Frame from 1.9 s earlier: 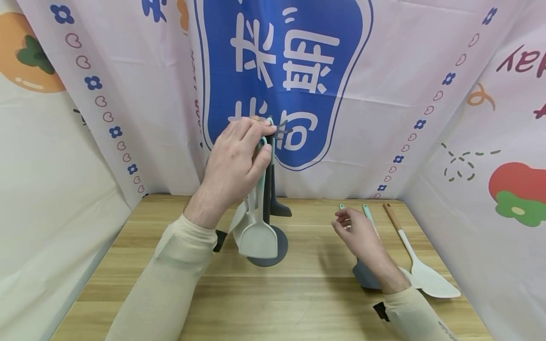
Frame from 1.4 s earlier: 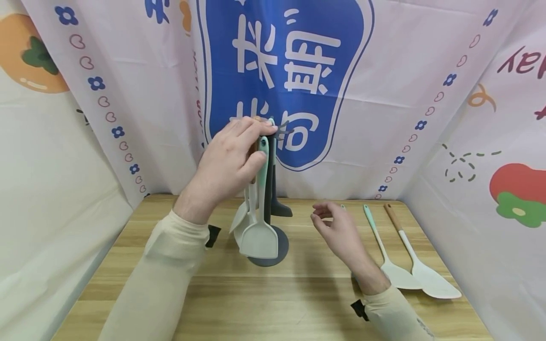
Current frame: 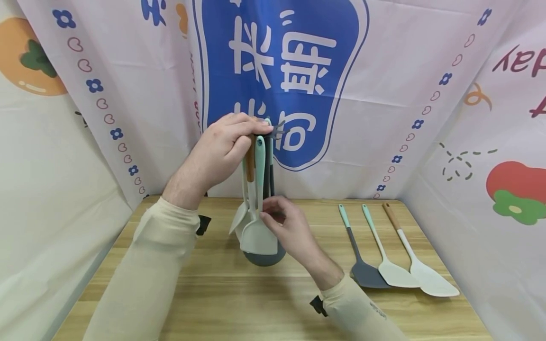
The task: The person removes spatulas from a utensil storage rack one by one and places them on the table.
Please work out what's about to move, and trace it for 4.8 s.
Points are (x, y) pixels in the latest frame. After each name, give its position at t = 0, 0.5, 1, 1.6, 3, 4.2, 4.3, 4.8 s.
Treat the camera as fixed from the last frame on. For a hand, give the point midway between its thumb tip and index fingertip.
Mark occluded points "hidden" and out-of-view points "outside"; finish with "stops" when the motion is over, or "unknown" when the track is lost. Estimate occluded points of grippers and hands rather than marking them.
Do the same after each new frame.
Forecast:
white spatula with mint handle: (259, 205) (258, 206) (260, 205) (276, 206) (322, 213) (330, 230) (330, 231) (335, 229)
right hand: (253, 210) (252, 211) (254, 211) (268, 211) (315, 219) (324, 235) stops

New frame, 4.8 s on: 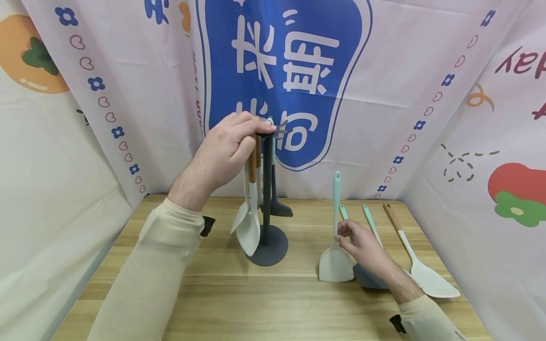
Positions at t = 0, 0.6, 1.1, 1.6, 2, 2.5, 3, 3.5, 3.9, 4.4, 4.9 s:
white spatula with mint handle: (336, 229) (334, 229) (333, 235) (331, 243) (330, 245) (329, 245) (329, 247) (329, 247) (325, 215) stops
right hand: (327, 235) (327, 231) (326, 236) (325, 242) (323, 243) (323, 243) (324, 246) (324, 241) (312, 224) (295, 208) (279, 198)

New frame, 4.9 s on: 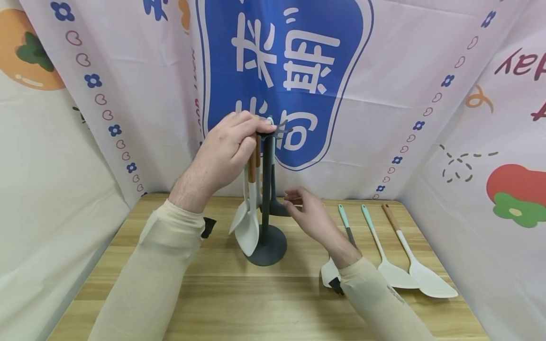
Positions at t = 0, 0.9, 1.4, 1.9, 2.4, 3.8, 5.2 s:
dark gray spatula with mint handle: (273, 178) (273, 177) (274, 176) (277, 172) (279, 171) (302, 166) (312, 196)
right hand: (278, 197) (265, 189) (268, 189) (273, 186) (276, 185) (294, 177) (302, 204)

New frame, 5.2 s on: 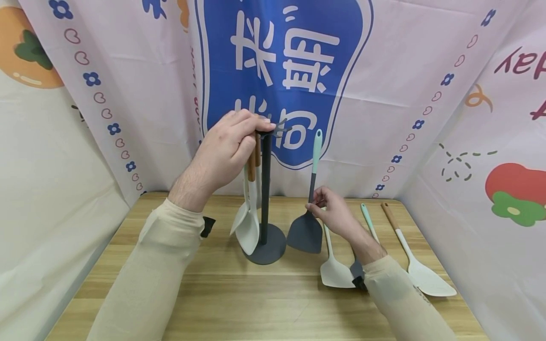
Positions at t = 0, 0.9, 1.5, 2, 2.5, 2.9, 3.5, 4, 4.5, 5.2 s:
dark gray spatula with mint handle: (311, 195) (307, 220) (304, 233) (303, 236) (301, 239) (302, 241) (299, 242) (295, 266) stops
right hand: (302, 203) (297, 226) (295, 237) (294, 239) (295, 240) (293, 241) (294, 242) (288, 213) (278, 191) (260, 188)

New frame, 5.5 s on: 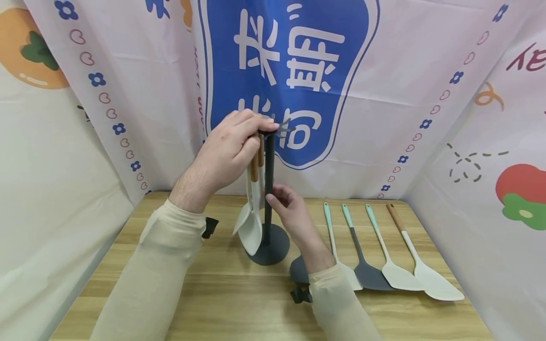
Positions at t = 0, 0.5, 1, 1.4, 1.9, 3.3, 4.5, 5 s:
white spatula with wooden handle: (255, 193) (255, 193) (255, 193) (255, 193) (255, 193) (252, 202) (225, 200) (220, 207)
left hand: (260, 131) (255, 131) (233, 151) (238, 175) (245, 195) (248, 211) (223, 210) (218, 213)

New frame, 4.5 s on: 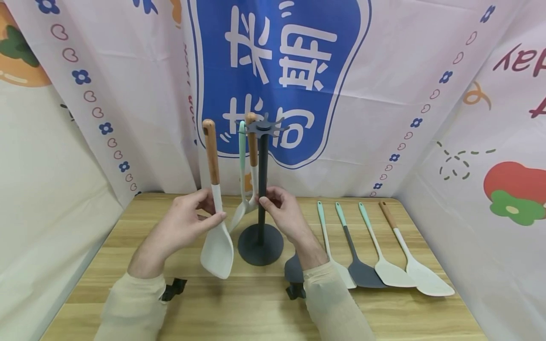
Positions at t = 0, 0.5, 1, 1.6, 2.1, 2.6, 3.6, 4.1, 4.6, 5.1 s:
white spatula with wooden handle: (218, 201) (212, 208) (216, 222) (220, 234) (220, 240) (220, 242) stops
left hand: (216, 211) (211, 214) (212, 226) (216, 235) (215, 240) (214, 243) (215, 223) (222, 204) (229, 190) (235, 183)

